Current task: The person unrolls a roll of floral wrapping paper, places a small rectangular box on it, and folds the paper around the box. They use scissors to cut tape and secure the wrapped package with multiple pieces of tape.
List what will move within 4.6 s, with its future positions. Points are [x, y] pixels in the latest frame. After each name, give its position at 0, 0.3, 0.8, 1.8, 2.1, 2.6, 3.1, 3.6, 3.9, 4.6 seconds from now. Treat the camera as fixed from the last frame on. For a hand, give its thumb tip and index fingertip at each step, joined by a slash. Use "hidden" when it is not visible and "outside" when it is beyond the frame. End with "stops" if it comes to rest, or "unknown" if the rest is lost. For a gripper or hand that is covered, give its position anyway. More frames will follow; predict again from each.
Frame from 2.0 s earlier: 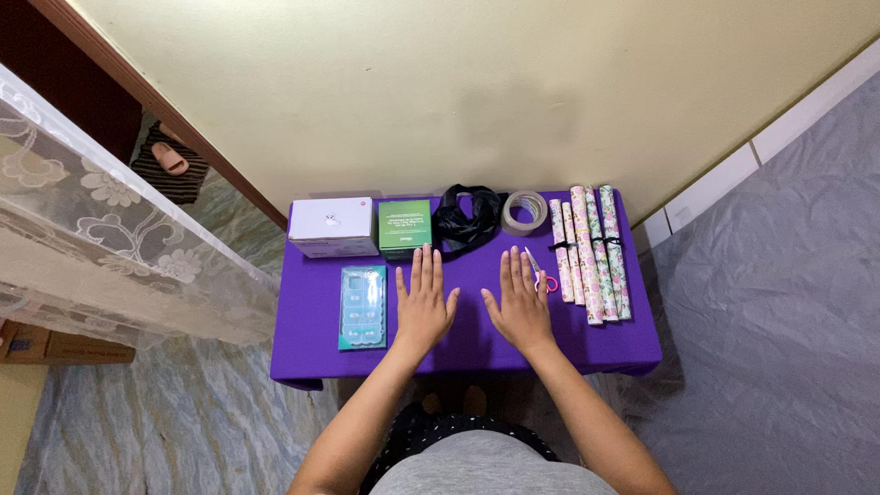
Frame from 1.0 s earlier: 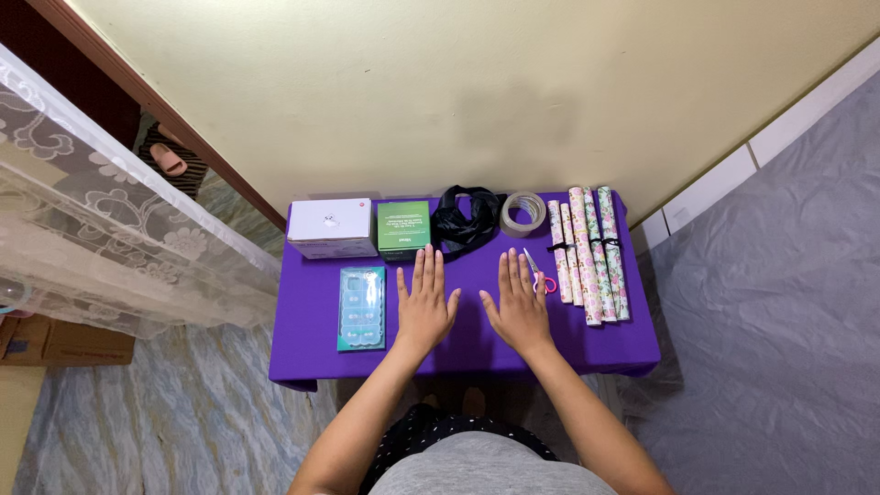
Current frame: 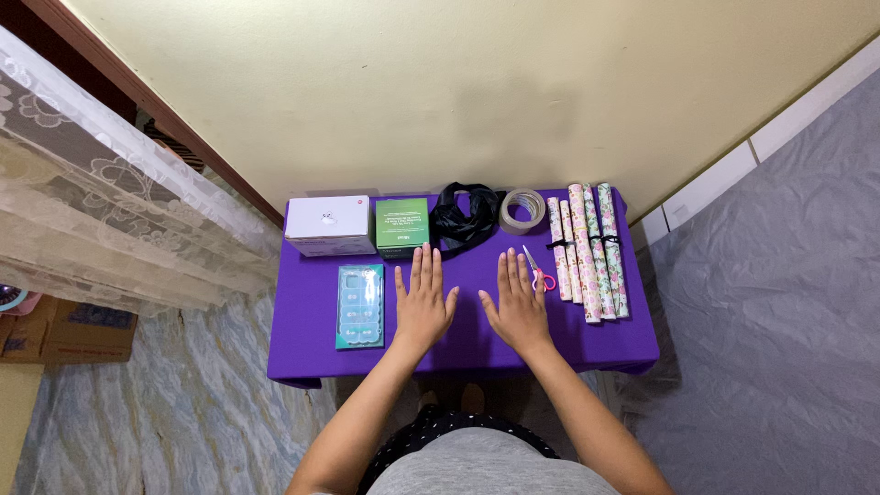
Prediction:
small floral wrapping paper: [560, 249] [560, 249] [560, 249] [560, 249] [560, 249] [560, 249] [560, 249] [557, 241] [552, 255] [501, 266]
black elastic hair tie: [558, 243] [558, 243] [558, 243] [558, 243] [558, 243] [558, 243] [558, 243] [558, 243] [553, 248] [502, 261]
left hand: [455, 289]/[433, 251] [455, 289]/[432, 252] [456, 291]/[433, 254] [454, 353]/[441, 366] [465, 359]/[451, 367] [499, 345]/[488, 346] [521, 310]/[519, 316] [522, 301]/[521, 307] [521, 286]/[523, 295] [505, 280]/[509, 280]
right hand: [482, 294]/[506, 255] [481, 295]/[505, 257] [482, 296]/[505, 258] [495, 352]/[506, 357] [501, 358]/[507, 361] [531, 344]/[538, 347] [555, 293]/[565, 287] [557, 286]/[567, 289] [546, 298]/[546, 304] [508, 330]/[500, 334]

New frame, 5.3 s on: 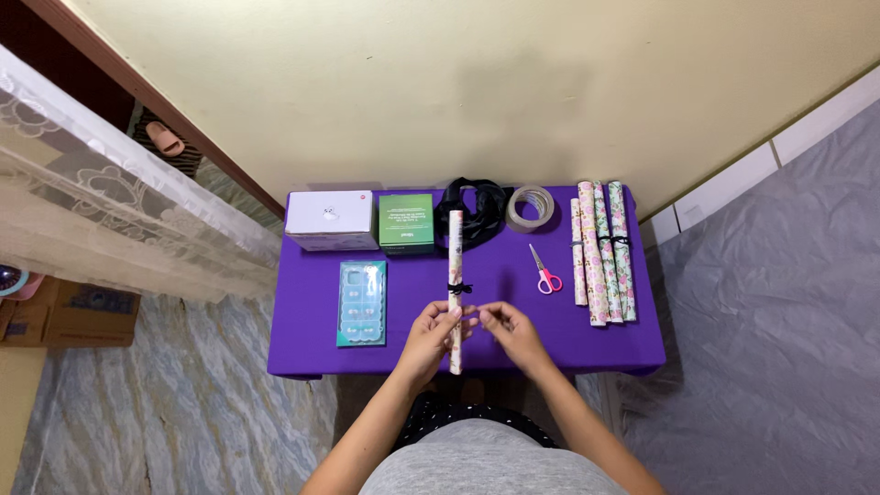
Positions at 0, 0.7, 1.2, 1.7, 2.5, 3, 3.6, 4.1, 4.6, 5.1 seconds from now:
small floral wrapping paper: [455, 292] [455, 308] [450, 314] [448, 317] [449, 323] [447, 326] [449, 339] [426, 317] [428, 281] [411, 285]
black elastic hair tie: [458, 289] [455, 303] [449, 309] [447, 315] [458, 300] [467, 286] [491, 274] [513, 271] [470, 305] [465, 308]
left hand: [455, 308]/[459, 306] [448, 323]/[462, 322] [444, 331]/[457, 327] [442, 334]/[455, 327] [439, 337]/[450, 333] [436, 340]/[447, 338] [437, 351]/[448, 347] [423, 338]/[428, 334] [465, 313]/[448, 300] [452, 306]/[438, 296]
right hand: [484, 315]/[478, 314] [460, 308]/[456, 297] [458, 312]/[471, 290] [454, 321]/[451, 307] [463, 306]/[468, 294] [475, 292]/[478, 282] [497, 280]/[501, 276] [520, 272]/[520, 270] [483, 307]/[480, 300] [481, 315]/[480, 303]

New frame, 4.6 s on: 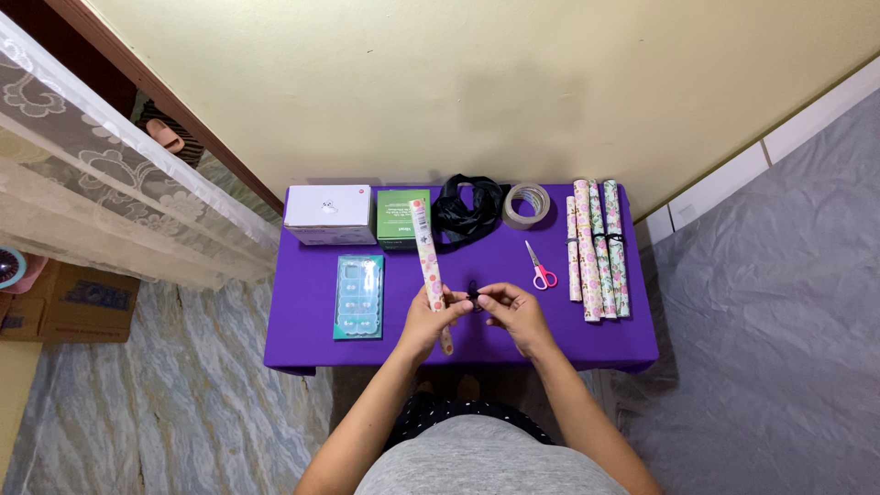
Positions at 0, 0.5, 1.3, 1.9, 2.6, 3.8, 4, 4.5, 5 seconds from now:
small floral wrapping paper: [430, 272] [413, 277] [423, 280] [410, 293] [397, 305] [452, 295] stops
black elastic hair tie: [472, 296] [467, 299] [470, 305] [488, 301] [544, 235] stops
left hand: [466, 305]/[449, 292] [453, 299]/[439, 289] [457, 301]/[443, 299] [434, 307]/[427, 315] [419, 315]/[415, 323] [450, 311]/[454, 308] [440, 304]/[456, 305] [439, 304]/[460, 310] [445, 309]/[449, 314]
right hand: [484, 300]/[480, 293] [482, 308]/[480, 296] [476, 306]/[474, 299] [489, 298]/[492, 290] [547, 229]/[552, 224] [457, 296]/[455, 293] stops

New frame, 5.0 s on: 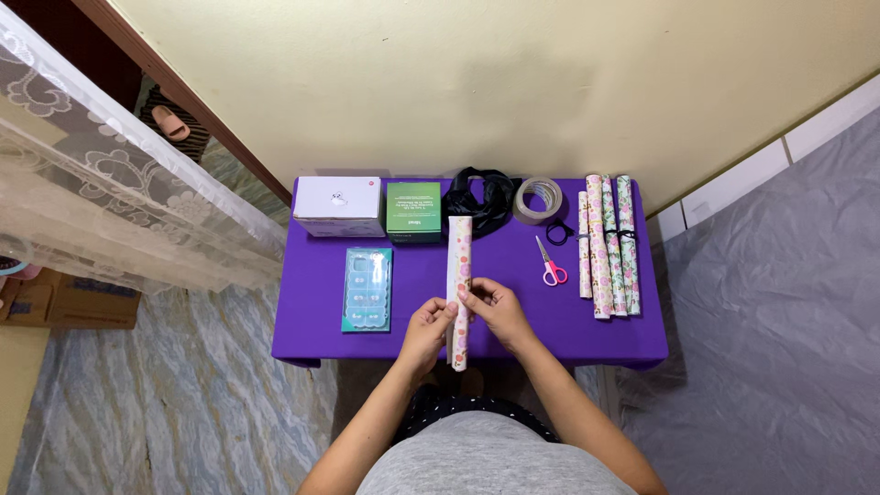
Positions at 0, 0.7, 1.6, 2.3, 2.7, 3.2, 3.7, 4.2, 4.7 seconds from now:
small floral wrapping paper: [459, 293] [466, 298] [467, 298] [466, 291] [469, 292] [476, 290] [475, 289] [477, 286] [478, 294]
left hand: [453, 304]/[456, 309] [456, 307]/[457, 305] [445, 307]/[450, 307] [428, 300]/[432, 300] [425, 297]/[429, 297] [414, 294]/[417, 294] [411, 293]/[413, 300] [397, 288]/[399, 306] [397, 289]/[397, 310]
right hand: [463, 294]/[459, 291] [472, 291]/[470, 281] [485, 286]/[491, 276] [501, 282]/[516, 263] [492, 283]/[523, 265] [537, 275]/[548, 259] [526, 276]/[551, 268] [562, 265]/[565, 275] [562, 272]/[563, 284]

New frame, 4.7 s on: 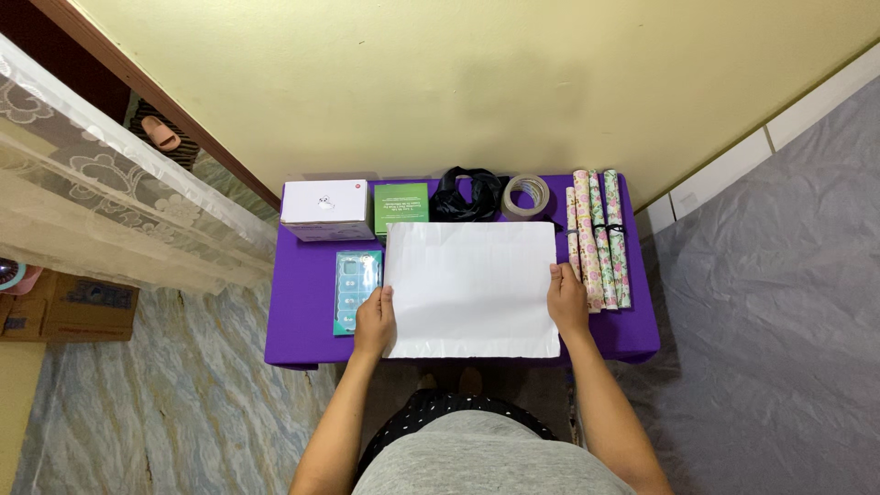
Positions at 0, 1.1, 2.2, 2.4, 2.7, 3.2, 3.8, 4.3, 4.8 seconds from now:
small floral wrapping paper: [470, 290] [460, 296] [454, 278] stops
left hand: [389, 288]/[391, 310] [401, 299]/[391, 311] [424, 303]/[419, 283] [422, 306]/[418, 283] [420, 306]/[418, 283] [418, 309]/[415, 287] [462, 320]/[468, 292] [428, 308]/[415, 278] [415, 306]/[399, 278]
right hand: [553, 265]/[555, 278] [524, 277]/[532, 284] [495, 291]/[505, 270] [462, 311]/[467, 284] [453, 317]/[447, 289] [496, 290]/[496, 263] stops

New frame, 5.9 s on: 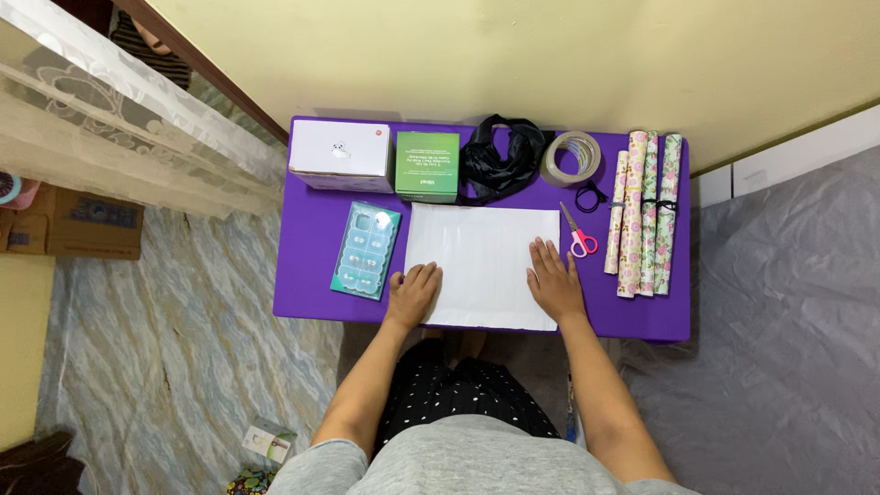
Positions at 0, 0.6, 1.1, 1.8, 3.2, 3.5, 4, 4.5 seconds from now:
teal phone case package: [366, 250] [375, 246] [375, 253] [460, 249] [515, 268] stops
left hand: [432, 283]/[437, 267] [382, 260]/[348, 242] [381, 266]/[341, 257] [420, 263]/[436, 259] [469, 275]/[483, 266] [471, 279]/[455, 252] [473, 279]/[473, 256] [471, 275]/[473, 252]
right hand: [529, 271]/[532, 243] [522, 273]/[523, 262] [499, 265]/[500, 258] [524, 260]/[511, 262] [546, 277]/[549, 256] [545, 278]/[550, 257] [547, 277]/[551, 256] [554, 278]/[558, 263]

